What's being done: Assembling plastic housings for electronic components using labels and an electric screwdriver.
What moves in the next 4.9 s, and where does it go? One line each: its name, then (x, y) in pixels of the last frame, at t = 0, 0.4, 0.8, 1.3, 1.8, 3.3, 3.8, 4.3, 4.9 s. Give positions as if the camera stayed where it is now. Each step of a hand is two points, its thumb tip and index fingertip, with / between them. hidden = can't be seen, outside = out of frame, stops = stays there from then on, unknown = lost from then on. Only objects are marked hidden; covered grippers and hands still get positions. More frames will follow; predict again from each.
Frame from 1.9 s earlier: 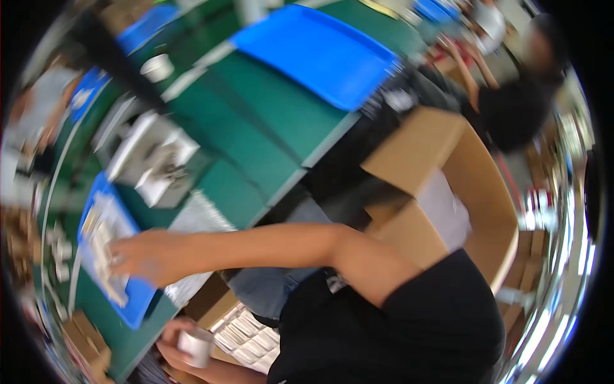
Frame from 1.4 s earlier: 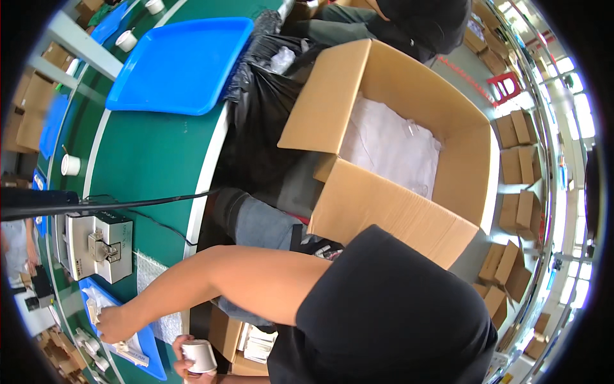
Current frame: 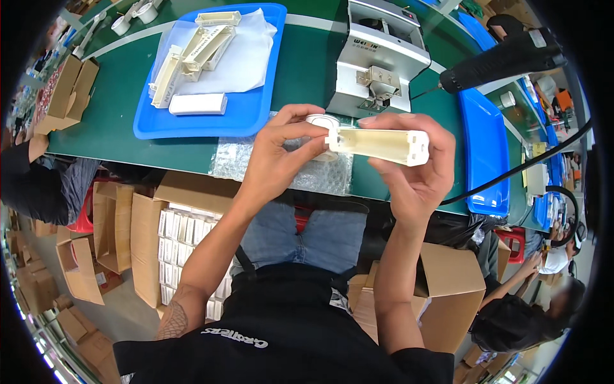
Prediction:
white cylindrical fan motor housing: (321, 132) (322, 133) (322, 133) (317, 142) (318, 142) (330, 144) (333, 148) (327, 140) (329, 136)
cream Speed FAN handle housing: (378, 145) (373, 152) (371, 147) (363, 126) (350, 130) (364, 118) (362, 123) (325, 114) (339, 107)
black electric screwdriver: (501, 60) (501, 60) (501, 60) (501, 60) (501, 60) (501, 60) (501, 60) (515, 74) (511, 56)
left hand: (324, 143)/(328, 133) (328, 146)/(332, 134) (327, 148)/(330, 134) (337, 164)/(338, 122) (334, 164)/(332, 113) (346, 157)/(342, 118) (343, 160)/(339, 120) (331, 161)/(327, 117) (333, 154)/(329, 111)
right hand: (365, 158)/(406, 116) (353, 169)/(385, 126) (359, 159)/(377, 120) (351, 134)/(372, 93) (343, 146)/(347, 99) (361, 135)/(372, 121) (349, 188)/(357, 181) (522, 88)/(493, 41) unknown

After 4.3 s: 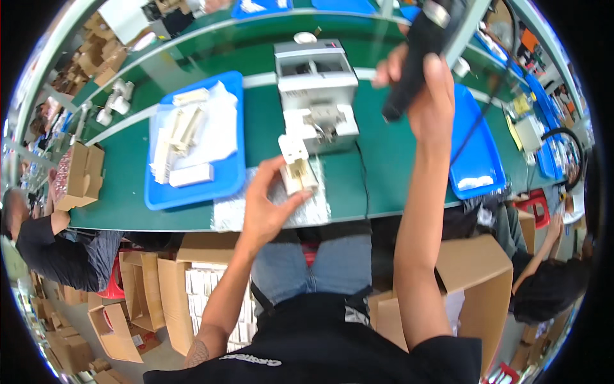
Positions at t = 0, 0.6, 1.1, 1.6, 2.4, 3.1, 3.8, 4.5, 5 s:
cream Speed FAN handle housing: (296, 157) (305, 148) stops
black electric screwdriver: (419, 53) (360, 52) (389, 76) (347, 91) (358, 70) (383, 85) (322, 103) (341, 75) (376, 86)
right hand: (434, 60)/(399, 33) outside (448, 25)/outside (431, 26)/outside outside (460, 18)/outside (406, 2)/outside (379, 5)/outside outside

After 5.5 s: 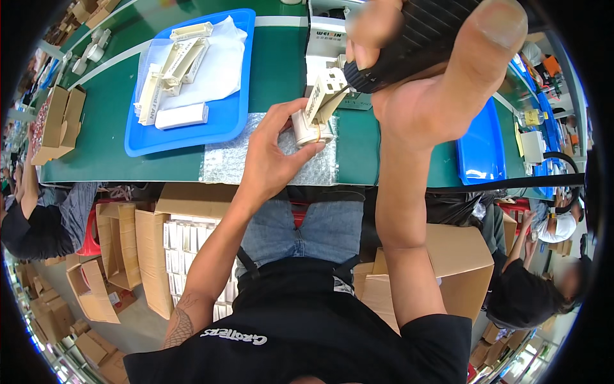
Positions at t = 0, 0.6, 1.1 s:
black electric screwdriver: (422, 40) (423, 42) (528, 112)

